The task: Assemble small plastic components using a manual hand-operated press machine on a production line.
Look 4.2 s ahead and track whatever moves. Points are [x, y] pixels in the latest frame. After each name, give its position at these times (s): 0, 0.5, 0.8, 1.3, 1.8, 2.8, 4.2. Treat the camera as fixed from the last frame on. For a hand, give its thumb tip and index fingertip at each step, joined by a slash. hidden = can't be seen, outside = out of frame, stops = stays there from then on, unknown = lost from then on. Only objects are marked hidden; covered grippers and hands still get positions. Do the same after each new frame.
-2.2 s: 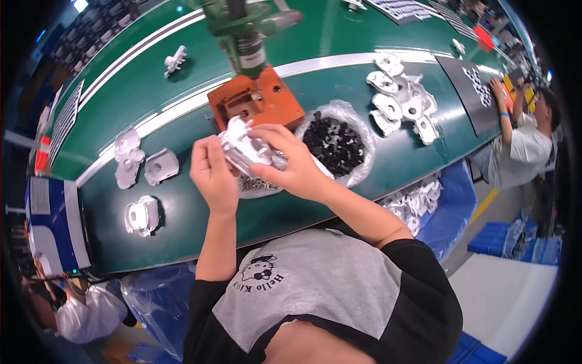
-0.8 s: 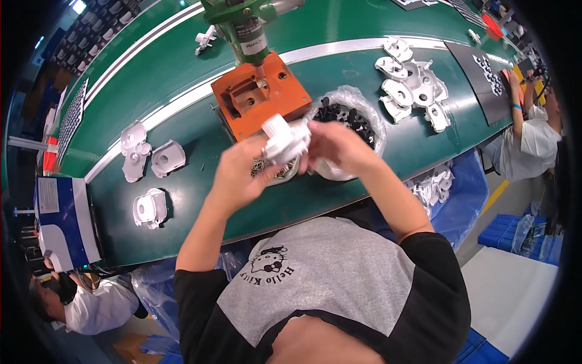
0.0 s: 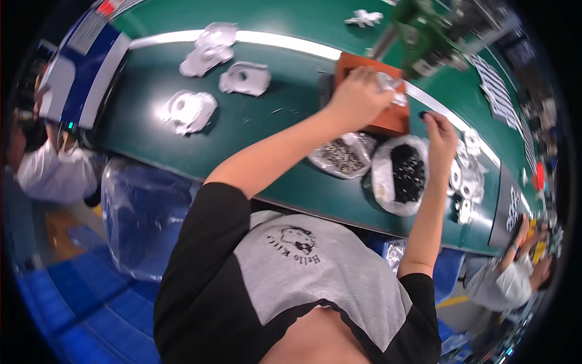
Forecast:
white plastic housing assembly: [387, 86] [375, 84] [383, 89] [375, 90] stops
small black plastic piece: [423, 116] [415, 93] [410, 88] [397, 90] [384, 93] stops
left hand: [384, 105]/[385, 94] [372, 98]/[374, 92] [373, 97]/[380, 90] [361, 102]/[369, 96] [368, 129]/[372, 99] [370, 116]/[370, 96] [369, 115]/[368, 99]
right hand: [427, 116]/[427, 113] [420, 94]/[420, 90] [414, 89]/[414, 84] [400, 88]/[398, 86] [383, 90]/[389, 87] [372, 139]/[371, 139] [388, 88]/[391, 85]

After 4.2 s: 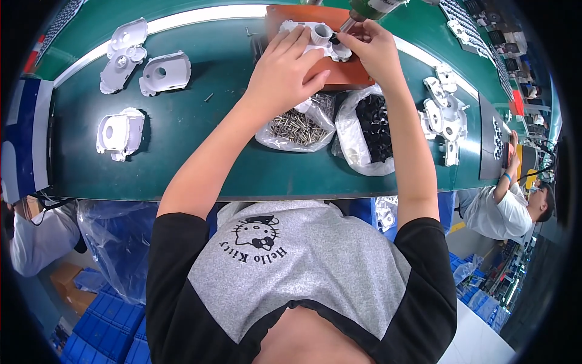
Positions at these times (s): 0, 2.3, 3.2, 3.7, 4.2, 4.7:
white plastic housing assembly: [320, 41] [317, 42] [316, 41] [322, 39] [308, 34] [248, 50]
metal press lever: hidden [449, 77] [444, 55] [433, 61] outside outside
left hand: [322, 72]/[317, 53] [312, 68]/[313, 51] [310, 66]/[303, 50] [311, 44]/[308, 16] [316, 33]/outside [232, 35]/[256, 21]
right hand: [340, 34]/[344, 30] [488, 196]/[468, 186] [498, 180]/[476, 178] [468, 174]/[449, 173] unknown

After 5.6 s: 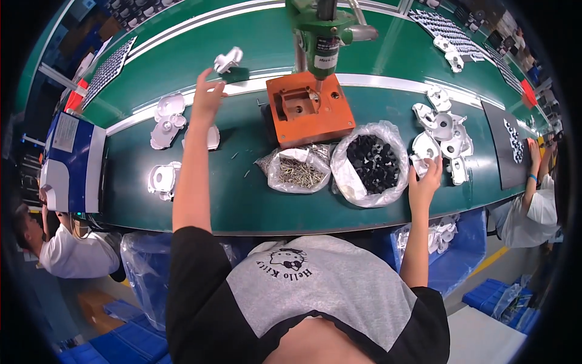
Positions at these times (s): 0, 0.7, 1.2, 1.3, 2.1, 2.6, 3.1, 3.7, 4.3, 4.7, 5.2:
white plastic housing shell: [212, 138] [228, 137] [317, 150] [309, 150] [300, 185] [297, 176] [316, 143] [305, 102] [312, 99] stops
white plastic housing cover: [420, 166] [436, 162] [431, 149] [436, 151] [323, 194] [317, 187] [328, 158] [301, 98] [305, 95] stops
small black plastic piece: hidden hidden hidden hidden hidden hidden hidden hidden hidden [345, 105] [322, 96]
left hand: [222, 86]/[213, 74] [218, 118]/[217, 121] [313, 147]/[304, 143] [304, 142]/[298, 143] [327, 148]/[339, 166] [324, 148]/[329, 165] [296, 138]/[319, 140] [295, 115]/[294, 109] [311, 120]/[302, 108] [318, 134]/[305, 109] [319, 135]/[307, 109]
right hand: [413, 167]/[428, 155] [451, 155]/[444, 154] [443, 147]/[434, 142] [453, 152]/[443, 146] [345, 217]/[330, 209] [334, 213]/[322, 199] [319, 189]/[330, 163] [355, 161]/[357, 153] [361, 174]/[362, 167] [350, 105]/[350, 103] [321, 95]/[324, 88]

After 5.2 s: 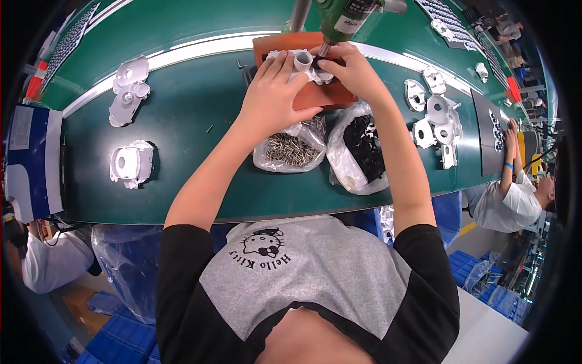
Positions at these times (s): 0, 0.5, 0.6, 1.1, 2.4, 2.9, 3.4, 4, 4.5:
small black plastic piece: [318, 63] [319, 63] [321, 60] [341, 61] [316, 62] stops
right hand: [317, 61]/[319, 53] [320, 56]/[321, 56] [319, 54]/[319, 55] [341, 67]/[344, 62] [324, 64]/[323, 60] [336, 112]/[336, 105] [334, 127]/[334, 125] [333, 126]/[334, 122] [331, 124]/[331, 119]

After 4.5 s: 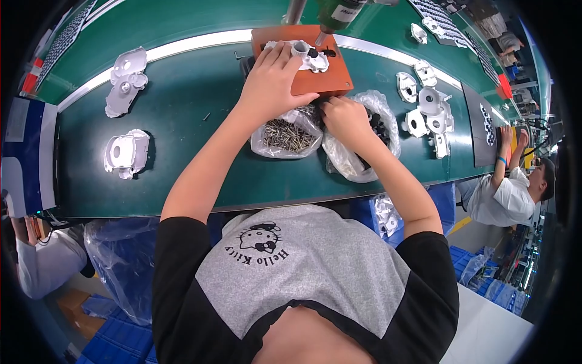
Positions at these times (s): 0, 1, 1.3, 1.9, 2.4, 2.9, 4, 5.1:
right hand: [326, 114]/[326, 109] [319, 45]/[320, 41] [324, 46]/[321, 36] [323, 45]/[319, 35] [323, 47]/[317, 42] [322, 46]/[313, 37] [320, 47]/[321, 45] unknown

